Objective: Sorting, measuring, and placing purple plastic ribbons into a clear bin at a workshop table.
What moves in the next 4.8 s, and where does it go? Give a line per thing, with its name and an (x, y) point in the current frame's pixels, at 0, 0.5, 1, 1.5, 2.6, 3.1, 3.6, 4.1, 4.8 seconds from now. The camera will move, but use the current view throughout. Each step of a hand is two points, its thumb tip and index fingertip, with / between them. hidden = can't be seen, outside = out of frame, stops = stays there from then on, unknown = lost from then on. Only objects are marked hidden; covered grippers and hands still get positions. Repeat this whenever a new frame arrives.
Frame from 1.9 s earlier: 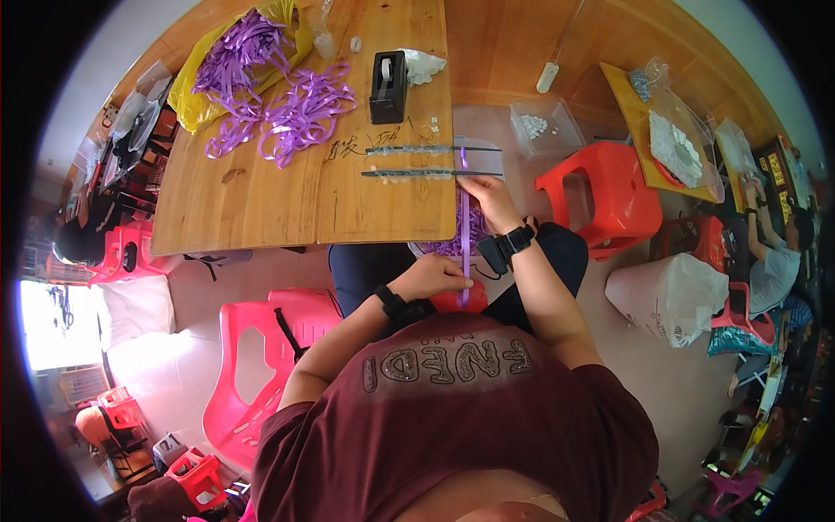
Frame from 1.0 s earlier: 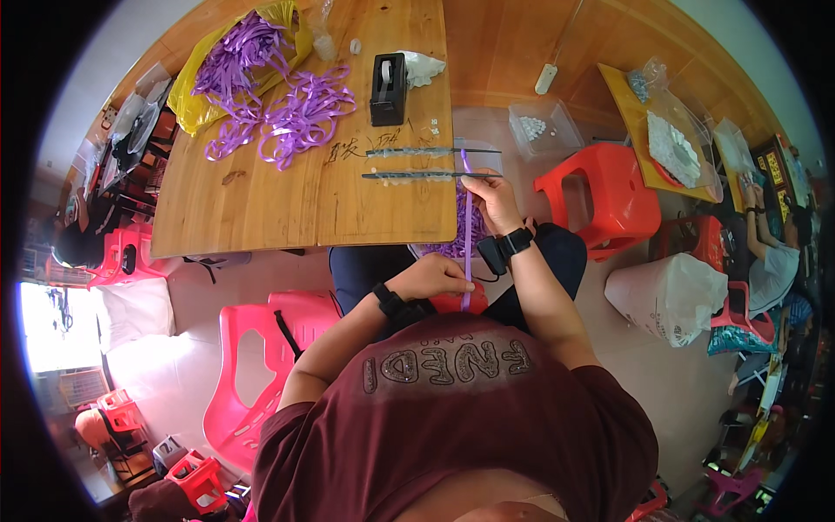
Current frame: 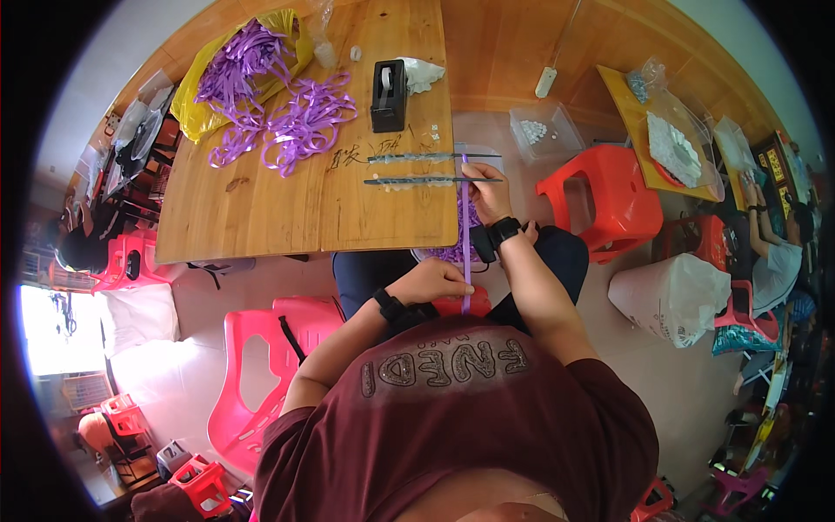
purple ribbon loop: (466, 232) (467, 233) (471, 242) (469, 152) (467, 152) (472, 209) (470, 154) (467, 156) (473, 175)
left hand: (470, 291)/(461, 295) (470, 290)/(463, 294) (469, 326)/(466, 320) (454, 196)/(465, 177) (452, 131)/(452, 126) (458, 153)/(458, 150) (451, 145)/(453, 146) (455, 145)/(451, 144) (465, 160)/(469, 155)
right hand: (467, 168)/(465, 169) (468, 168)/(466, 169) (481, 200)/(478, 195) (471, 139)/(467, 132) (472, 147)/(469, 145) (481, 253)/(478, 250) (474, 128)/(467, 122) (464, 132)/(463, 135) (471, 191)/(468, 197)

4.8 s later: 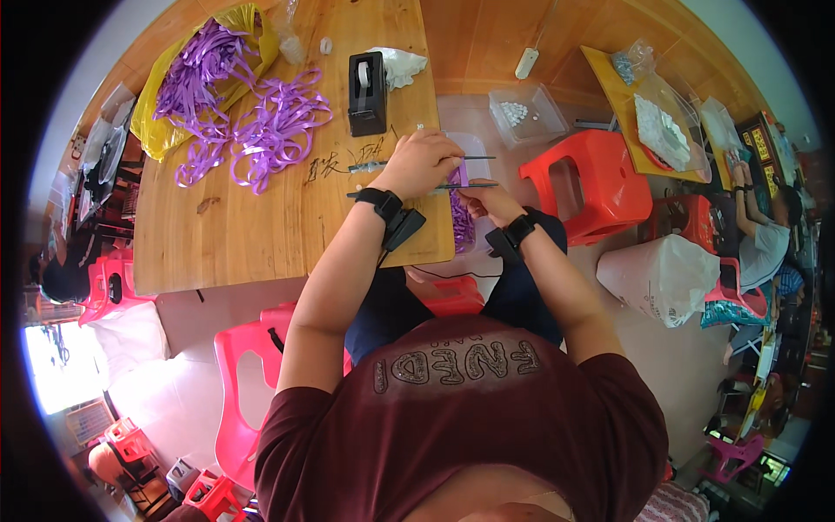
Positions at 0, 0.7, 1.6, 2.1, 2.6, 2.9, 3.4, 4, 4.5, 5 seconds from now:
purple ribbon loop: (462, 175) (460, 174) (467, 191) (459, 160) (464, 171) (462, 174) (461, 174) (461, 173) (460, 173) hidden
small piece of clear tape: hidden hidden hidden hidden hidden hidden hidden hidden (361, 74) (367, 118)
left hand: (455, 163)/(458, 156) (447, 165)/(456, 154) (449, 159)/(454, 154) (434, 137)/(435, 135) (457, 162)/(459, 155) (454, 162)/(454, 157) (453, 161)/(448, 171) (464, 185)/(461, 207) (466, 187)/(461, 208) (462, 197)/(466, 201)
right hand: (459, 191)/(456, 196) (440, 190)/(443, 193) (487, 233)/(475, 218) (452, 135)/(445, 128) (481, 157)/(472, 151) (459, 191)/(451, 179) (459, 192)/(456, 201) (393, 96)/(393, 101) (358, 81)/(368, 86) (367, 125)/(372, 132)

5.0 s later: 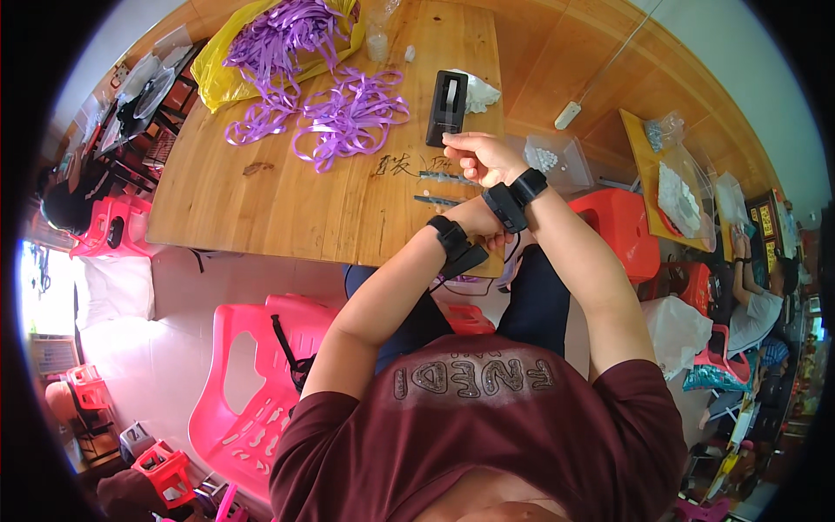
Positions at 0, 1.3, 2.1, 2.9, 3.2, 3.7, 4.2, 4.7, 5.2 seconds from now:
right hand: (447, 138)/(448, 146) (518, 202)/(529, 201) (524, 204)/(515, 200) (540, 201)/(528, 214) (535, 205)/(527, 209) (535, 202)/(525, 206) (510, 204)/(498, 202) (530, 192)/(510, 198) (519, 196)/(527, 209)

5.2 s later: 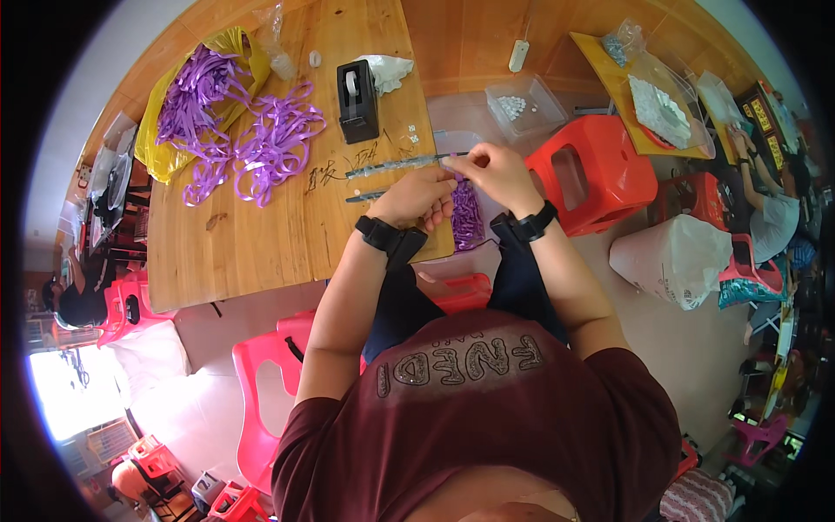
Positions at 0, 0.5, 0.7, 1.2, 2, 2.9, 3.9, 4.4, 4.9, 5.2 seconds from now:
purple ribbon loop: hidden hidden hidden hidden hidden (352, 224) (354, 200) (338, 197) (342, 236) (349, 228)
loose tangle of purple ribbons: (278, 141) (278, 141) (278, 141) (278, 141) (278, 141) (264, 172) (282, 160) (270, 165) (284, 159) (270, 168)
left hand: (453, 184)/(457, 194) (453, 185)/(460, 191) (453, 185)/(459, 192) (448, 186)/(454, 190) (243, 165)/(234, 160) (374, 269)/(365, 268) (305, 220)/(305, 201) (289, 226)/(299, 210) (303, 193)/(305, 179) (158, 149)/(163, 137)
right hand: (452, 161)/(471, 170) (469, 160)/(464, 169) (460, 166)/(449, 173) (454, 163)/(431, 170) (489, 179)/(487, 175) (373, 208)/(361, 196) (435, 170)/(418, 167) (400, 203)/(392, 161) (370, 278)/(358, 251) (378, 281)/(359, 250)

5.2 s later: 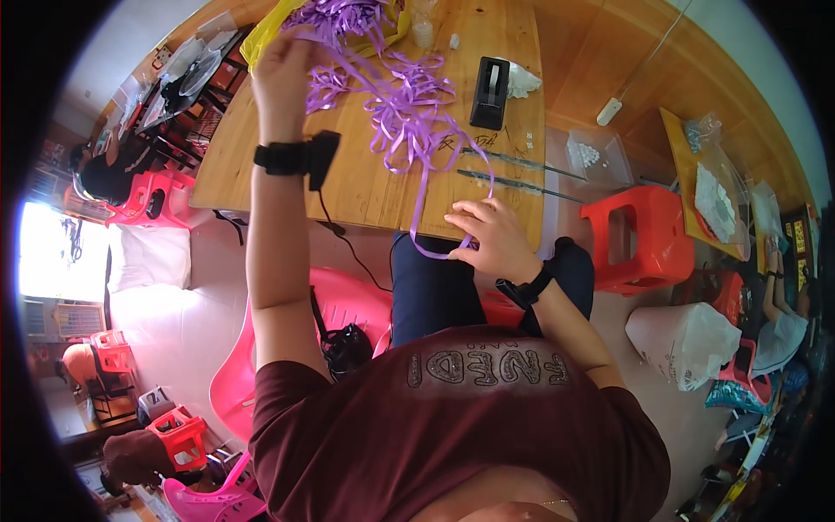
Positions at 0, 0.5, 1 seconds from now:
left hand: (306, 38)/(314, 32) (418, 162)/(421, 145) (409, 127)/(400, 121)

